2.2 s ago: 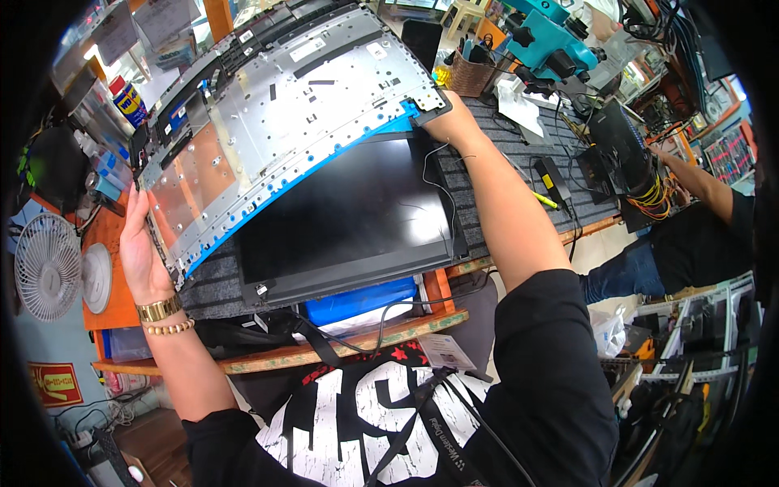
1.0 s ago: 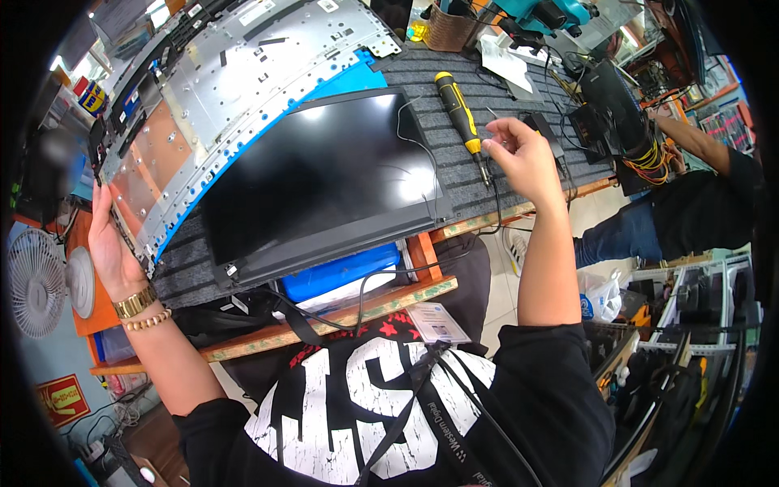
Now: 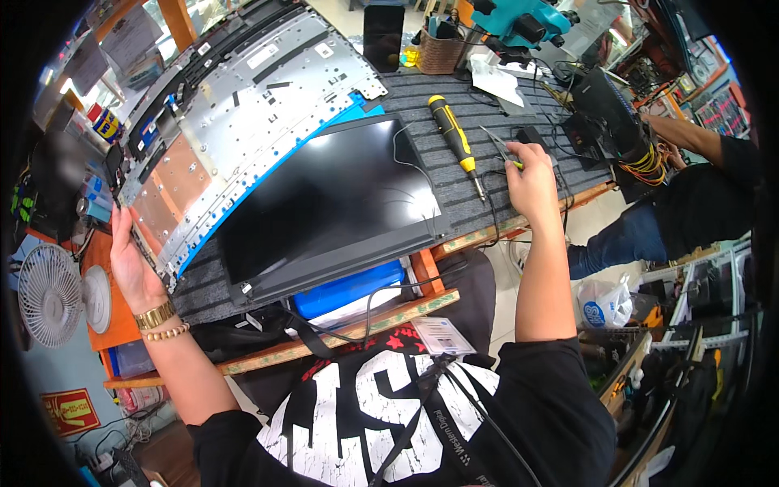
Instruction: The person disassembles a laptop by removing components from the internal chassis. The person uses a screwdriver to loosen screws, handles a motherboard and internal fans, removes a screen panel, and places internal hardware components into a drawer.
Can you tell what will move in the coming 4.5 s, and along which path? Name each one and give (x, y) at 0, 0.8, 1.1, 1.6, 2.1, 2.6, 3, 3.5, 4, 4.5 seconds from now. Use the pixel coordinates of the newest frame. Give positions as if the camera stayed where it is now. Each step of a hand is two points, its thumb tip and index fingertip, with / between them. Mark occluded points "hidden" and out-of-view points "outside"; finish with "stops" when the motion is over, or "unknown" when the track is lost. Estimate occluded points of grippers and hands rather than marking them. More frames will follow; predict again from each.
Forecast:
silver laptop chassis with blue trim: (234, 129) (242, 131) (245, 130) (250, 131) (250, 133) (250, 133) (249, 133) (252, 135) (260, 142) (253, 143)
metal tweezers: (499, 144) (533, 131) (484, 123) (475, 123) (472, 122) (473, 122) (469, 121) (469, 116) (534, 164) (607, 213)
right hand: (510, 164)/(511, 149) (537, 134)/(533, 124) (489, 131)/(492, 114) (478, 130)/(478, 113) (475, 128)/(474, 112) (476, 128)/(478, 111) (473, 126)/(474, 110) (493, 116)/(482, 109) (556, 161)/(546, 156) (619, 206)/(614, 202)

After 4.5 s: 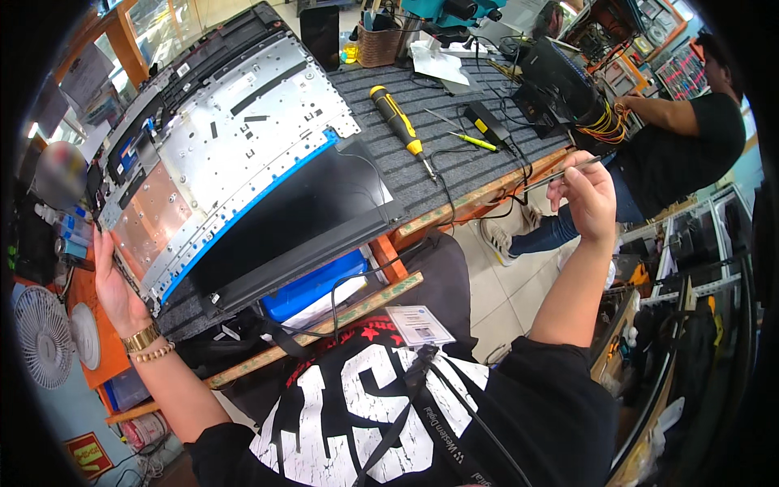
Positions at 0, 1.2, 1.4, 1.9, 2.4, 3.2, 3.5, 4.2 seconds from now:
silver laptop chassis with blue trim: (213, 161) (204, 152) (199, 153) (194, 155) (188, 157) (145, 140) (140, 129) (183, 125)
black laptop screen panel: (292, 222) (292, 222) (268, 250) (266, 248) (262, 259) (260, 221) (288, 210) (581, 296)
metal tweezers: (560, 175) (451, 146) stops
left hand: (107, 237)/(108, 213) (100, 239)/(94, 204) (100, 237)/(94, 204) (102, 234)/(96, 204) (104, 231)/(96, 204) (74, 263)/(66, 239) (62, 253)/(55, 230) (109, 223)/(124, 199)
right hand: (573, 167)/(568, 165) (403, 172)/(407, 171) (394, 202)/(413, 199) (395, 218)/(418, 219) (405, 243)/(432, 235) (396, 170)/(377, 183) (463, 167)/(437, 168) (588, 319)/(580, 307)

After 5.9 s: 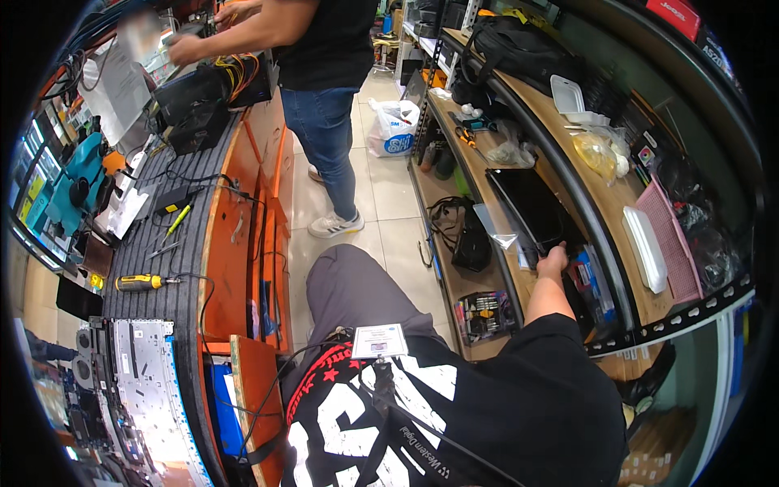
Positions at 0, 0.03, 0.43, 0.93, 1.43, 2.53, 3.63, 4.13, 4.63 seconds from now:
silver laptop chassis with blue trim: (140, 402) (136, 404) (140, 403) (141, 405) (147, 407) (173, 417) (177, 424) stops
black laptop screen panel: (533, 209) (526, 213) (525, 210) (518, 206) (512, 217) (512, 217) hidden hidden hidden
orange wooden drawer: (250, 414) (250, 414) (250, 414) (250, 414) (250, 414) (250, 414) (250, 414) (257, 484) outside
left hand: outside/(158, 483) outside/(157, 485) outside/(156, 486) outside/(158, 486) outside/(160, 486) outside/(167, 483) outside (276, 485)/outside (286, 486)/outside
right hand: (566, 241)/(561, 245) (566, 240)/(561, 247) (562, 235)/(554, 245) (561, 210)/(569, 218) (349, 250)/(345, 236) (259, 307)/(250, 295) (195, 369)/(163, 345) (259, 415)/(232, 392) (289, 415)/(262, 392)

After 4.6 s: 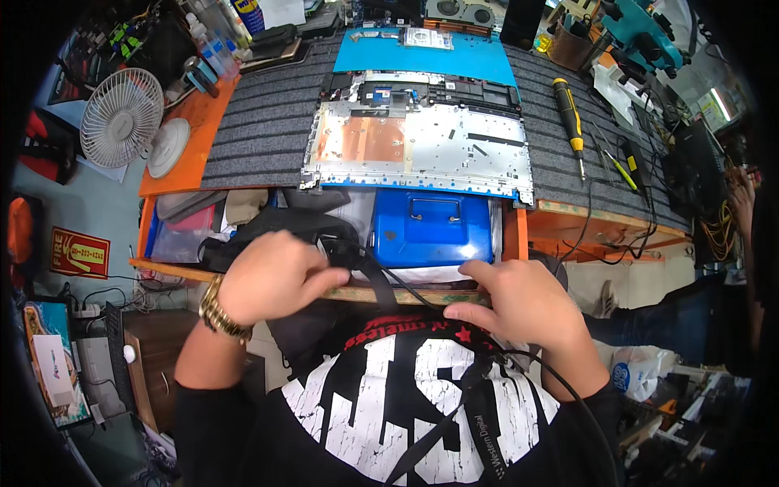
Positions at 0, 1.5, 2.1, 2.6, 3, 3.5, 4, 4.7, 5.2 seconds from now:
blue metal box with lid: (432, 229) (442, 216) (445, 211) (448, 208) (449, 208) (450, 208) (450, 209) (447, 213) (429, 220)
clear plastic syringe: hidden hidden hidden (396, 254) (405, 259) (416, 257) hidden hidden hidden
left hand: (346, 283)/(322, 279) (387, 232)/(389, 209) (392, 230)/(386, 203) (394, 227)/(384, 201) (394, 227)/(384, 201) (393, 228)/(383, 202) (391, 230)/(384, 204) (392, 232)/(385, 205) (367, 223)/(355, 202)
right hand: (453, 321)/(478, 285) (438, 281)/(444, 262) (435, 235)/(435, 218) (451, 249)/(434, 210) (461, 259)/(445, 238) (453, 262)/(445, 225) (439, 242)/(443, 221) (426, 273)/(442, 247) (501, 283)/(520, 259)

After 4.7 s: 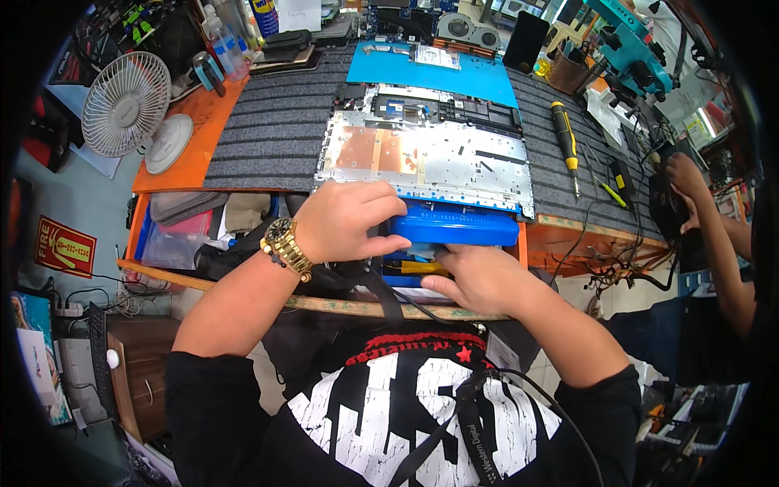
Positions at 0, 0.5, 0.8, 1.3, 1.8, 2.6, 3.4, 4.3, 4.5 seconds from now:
orange wooden drawer: (319, 287) (319, 287) (335, 264) (342, 229) (376, 229) stops
blue metal box with lid: (450, 226) (432, 233) (432, 233) (432, 233) (432, 233) (432, 233) hidden hidden hidden
black and blue cutting pliers: hidden (511, 237) (577, 197) (559, 168) (545, 169) (545, 166) (562, 172) stops
left hand: (404, 242)/(399, 214) (382, 231)/(373, 210) (313, 246)/(312, 232) (319, 179)/(317, 175) (442, 142)/(437, 135) (458, 131)/(456, 106) (439, 106)/(440, 90) (425, 106)/(437, 88) (427, 104)/(436, 89)
right hand: (434, 283)/(446, 259) (515, 288)/(532, 265) (574, 210)/(578, 178) (570, 179)/(555, 166) (555, 172)/(544, 185) (551, 169)/(542, 187) (574, 170)/(554, 163) (578, 170)/(562, 152) (578, 168)/(560, 156)

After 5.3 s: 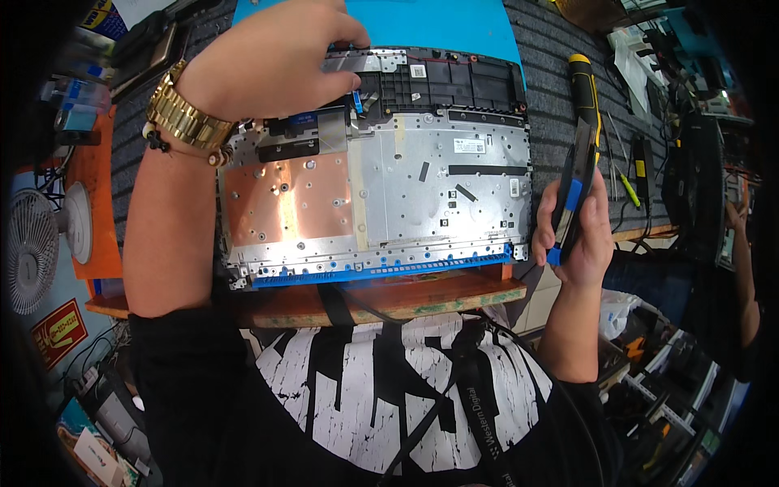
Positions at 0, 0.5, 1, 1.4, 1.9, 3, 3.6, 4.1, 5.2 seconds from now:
silver laptop chassis with blue trim: (375, 164) (375, 165) (374, 167) (368, 194) stops
black and blue cutting pliers: (572, 195) (561, 196) (455, 159) (427, 177) (422, 182) (477, 173) (483, 174) (556, 145) (593, 201)
left hand: (350, 76)/(365, 44) (359, 78)/(363, 44) (368, 64)/(357, 47) (367, 84)/(342, 61) (356, 91)/(332, 71) (323, 149)/(302, 126) (329, 238)/(320, 229) (334, 236)/(329, 230) (329, 224)/(324, 215)
right hand: (599, 201)/(585, 152) (588, 203)/(581, 148) (474, 179)/(457, 134) (460, 193)/(435, 156) (455, 196)/(428, 162) (490, 188)/(482, 151) (487, 187)/(483, 153) (545, 156)/(554, 125) unknown

